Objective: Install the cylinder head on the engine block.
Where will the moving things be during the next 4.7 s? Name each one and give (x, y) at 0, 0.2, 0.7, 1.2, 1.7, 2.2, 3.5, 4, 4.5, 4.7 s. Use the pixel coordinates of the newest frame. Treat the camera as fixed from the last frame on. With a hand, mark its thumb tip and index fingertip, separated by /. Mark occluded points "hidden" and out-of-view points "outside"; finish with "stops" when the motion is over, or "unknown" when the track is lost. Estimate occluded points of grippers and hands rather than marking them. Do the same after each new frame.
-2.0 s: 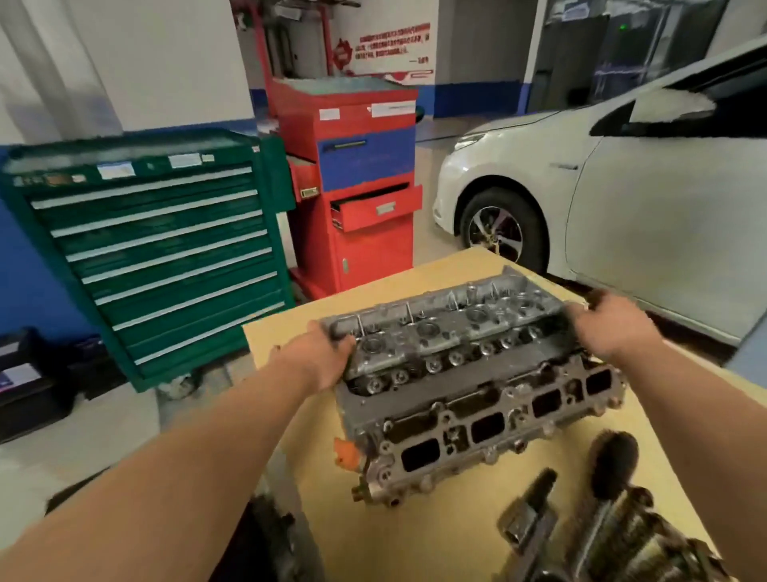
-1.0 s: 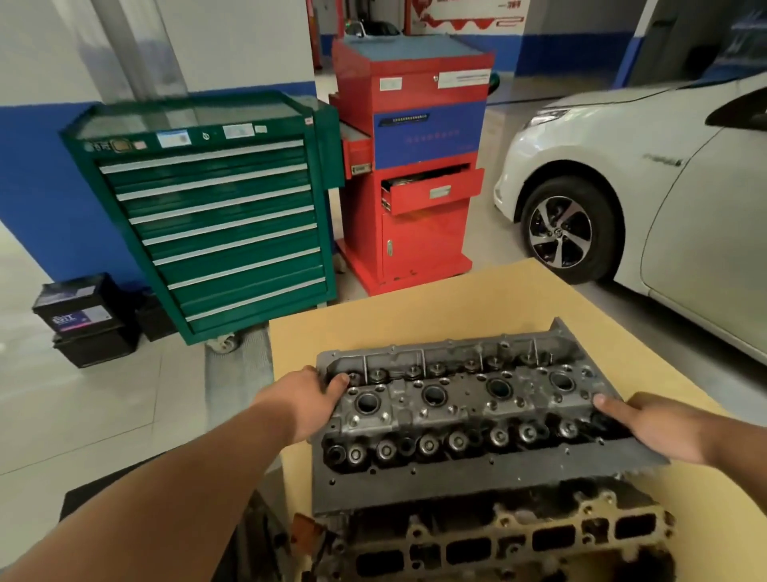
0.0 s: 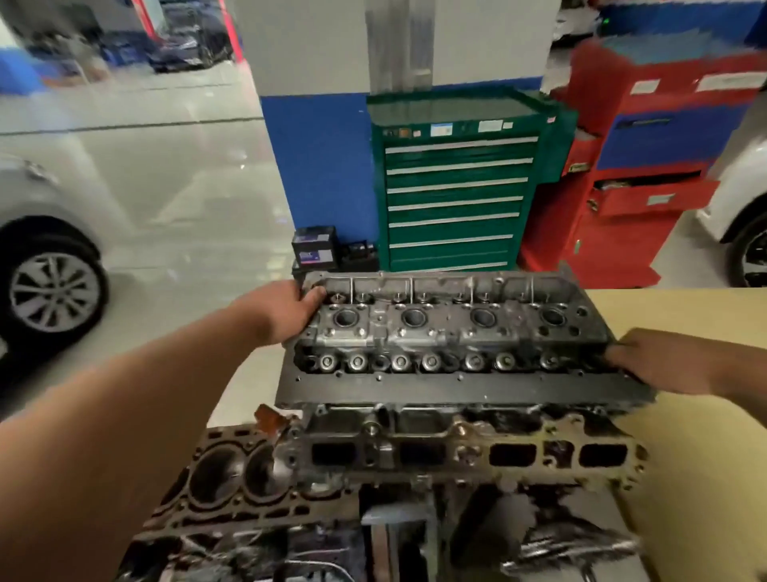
aluminium cylinder head: (455, 378) (333, 400) (233, 454) (229, 463) (221, 479) (214, 492) (242, 466) (263, 453) (261, 463) (263, 470)
left hand: (324, 284)/(304, 303) (209, 307)/(184, 331) (135, 393)/(115, 408) (127, 388)/(114, 408) (79, 488)/(69, 467) (75, 502)/(67, 469) (44, 510)/(32, 503) (75, 445)/(69, 439) (146, 405)/(146, 386) (171, 422)/(121, 407)
right hand: (583, 333)/(595, 358) (470, 371)/(465, 388) (361, 430)/(366, 452) (350, 417)/(356, 443) (338, 460)/(366, 439) (327, 452)/(364, 417) (327, 356)/(354, 349) (369, 360)/(383, 362) (393, 400)/(400, 398) (393, 418)/(403, 412)

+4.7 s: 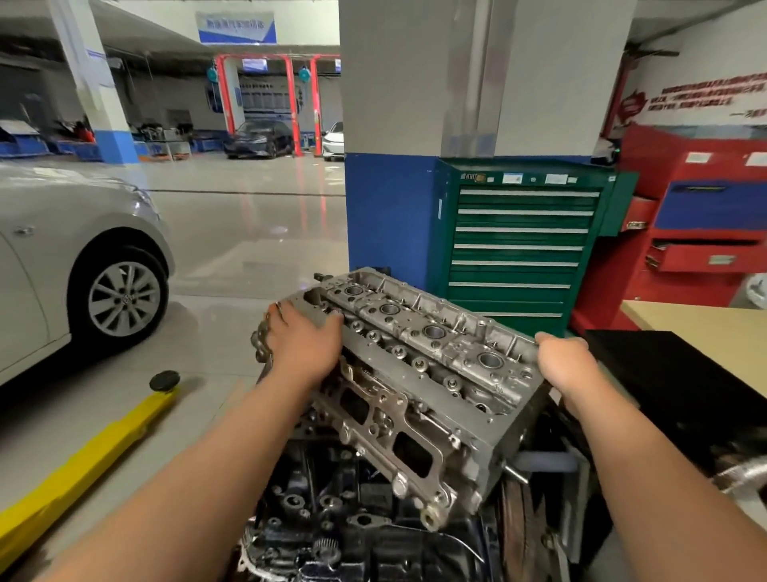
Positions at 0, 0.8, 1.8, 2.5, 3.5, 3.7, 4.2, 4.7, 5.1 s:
aluminium cylinder head: (405, 384) (400, 378) (393, 390) (381, 398) (384, 418) (384, 428) (386, 419) (395, 389) (405, 388)
left hand: (333, 311)/(281, 300) (341, 310)/(348, 313) (387, 392)/(360, 410) (346, 399)/(337, 420) (239, 487)/(197, 465) (193, 474)/(207, 457) (174, 446)/(194, 446) (228, 352)/(236, 353) (322, 372)/(295, 356)
right hand: (543, 343)/(545, 348) (507, 404)/(515, 446) (503, 277)/(496, 284) (477, 296)/(475, 302) (510, 317)/(516, 323) (512, 315)/(516, 323) (514, 321)/(512, 328) (531, 328)/(526, 334) (535, 336)/(531, 346)

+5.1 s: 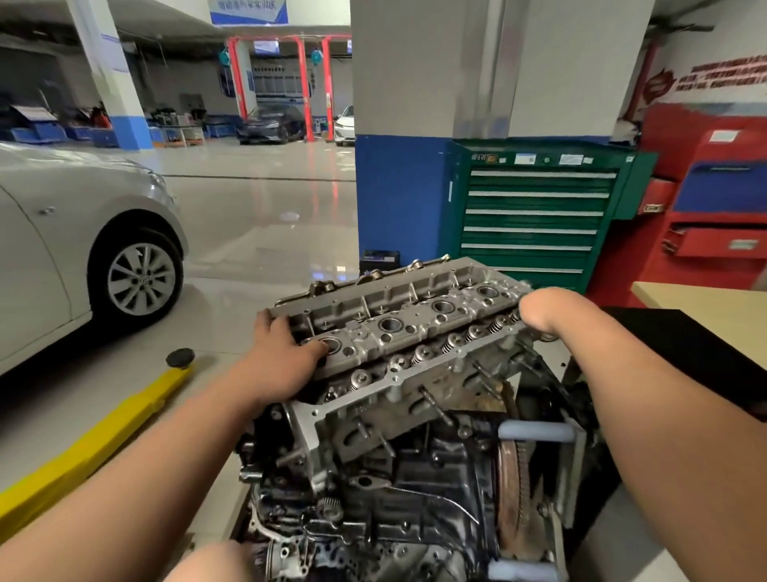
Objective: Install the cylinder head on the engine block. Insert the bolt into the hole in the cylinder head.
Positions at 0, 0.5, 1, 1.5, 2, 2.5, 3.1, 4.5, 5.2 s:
aluminium cylinder head: (405, 358) (400, 352) (388, 356) (399, 355) (382, 353) (383, 342) (386, 346) hidden hidden
left hand: (324, 338)/(298, 325) (299, 309)/(287, 286) (291, 303)/(272, 278) (220, 381)/(229, 366) (200, 332)/(205, 311) (215, 342)/(224, 317) (265, 341)/(246, 314) outside outside
right hand: (537, 310)/(533, 321) (542, 328)/(538, 339) (554, 363)/(559, 378) (507, 306)/(517, 309) (504, 311)/(516, 332) (493, 294)/(507, 315) (538, 307)/(543, 303) outside outside

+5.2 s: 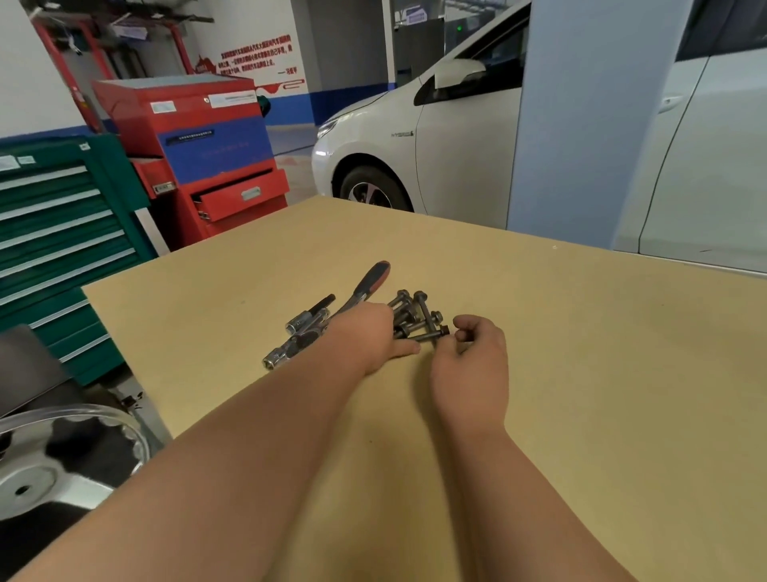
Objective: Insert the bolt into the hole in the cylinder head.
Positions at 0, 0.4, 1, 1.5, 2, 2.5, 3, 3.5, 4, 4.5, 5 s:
bunch of long head bolts: (405, 314) (418, 341) (204, 450) (331, 461) (369, 435) (373, 416) (58, 519) hidden hidden hidden hidden
long steel head bolt: hidden hidden hidden (347, 382) (470, 347) (464, 352) (355, 414) hidden outside hidden hidden
left hand: (421, 344)/(382, 337) (414, 345)/(397, 350) (241, 396)/(243, 430) (361, 427)/(359, 450) (373, 399)/(384, 398) (374, 406)/(352, 360) (105, 413)/(82, 448) unknown
right hand: (451, 335)/(451, 319) (465, 334)/(467, 319) (358, 355)/(371, 339) (356, 366)/(349, 422) (475, 335)/(460, 357) (457, 350)/(466, 342) (344, 377)/(343, 367) unknown

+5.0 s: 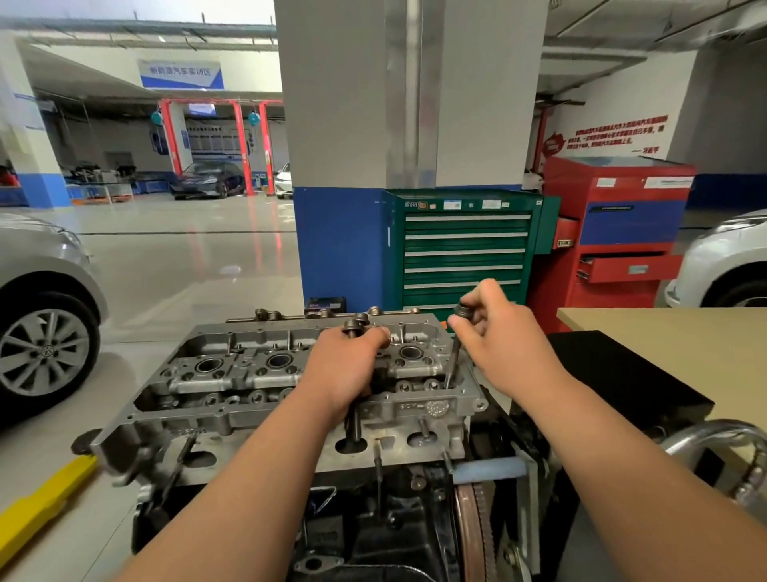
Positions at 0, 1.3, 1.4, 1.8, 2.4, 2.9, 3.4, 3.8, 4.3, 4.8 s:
aluminium cylinder head: (290, 394) (323, 400) (325, 398) (330, 391) (336, 394) (310, 405) (310, 405) (310, 405) (305, 396) (304, 393)
bunch of long head bolts: (354, 372) (444, 356) (434, 357) (428, 365) (433, 376) (389, 399) (473, 368) (336, 316) (150, 350) (136, 380)
long steel head bolt: (455, 346) (492, 410) (485, 402) (459, 371) (463, 372) (484, 392) hidden hidden hidden hidden
left hand: (385, 328)/(379, 349) (476, 361)/(454, 378) (466, 362)/(448, 365) (463, 379)/(441, 376) (466, 416)/(449, 358) (422, 363)/(425, 410) (480, 384)/(494, 407) (358, 311)/(342, 336) (151, 350)/(152, 360) (139, 378)/(147, 372)
right hand: (448, 316)/(462, 308) (495, 383)/(475, 420) (485, 370)/(468, 426) (460, 369)/(455, 408) (464, 368)/(452, 403) (461, 436)/(452, 428) (467, 409)/(470, 426) (444, 370)/(440, 368) (432, 361)/(430, 347) (432, 352)/(428, 354)

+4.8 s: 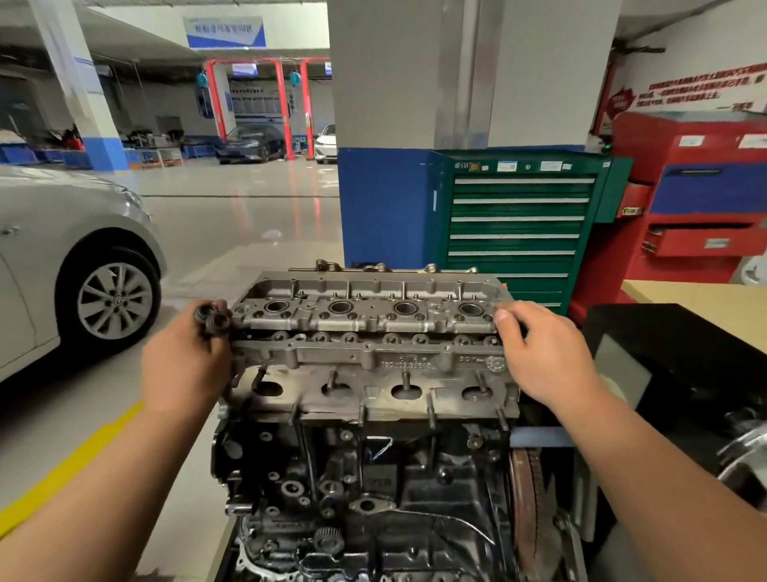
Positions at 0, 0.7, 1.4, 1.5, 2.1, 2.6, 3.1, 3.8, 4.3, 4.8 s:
bunch of long head bolts: (212, 322) (204, 328) (198, 334) (197, 335) (203, 332) (235, 321) (306, 307) (312, 308) (312, 309) (448, 284)
left hand: (216, 320)/(221, 316) (205, 331)/(202, 361) (198, 341)/(194, 370) (198, 344)/(194, 373) (199, 342)/(193, 370) (195, 351)/(207, 342) (303, 305)/(294, 315) (292, 307)/(295, 315) (293, 306)/(296, 315) (445, 288)/(443, 302)
right hand: (500, 313)/(492, 315) (506, 322)/(490, 330) (502, 331)/(494, 320) (501, 333)/(492, 321) (510, 326)/(530, 329) (504, 324)/(524, 324) (504, 325)/(529, 322) (515, 311)/(519, 315) (513, 319)/(521, 316) (512, 313)/(506, 311)

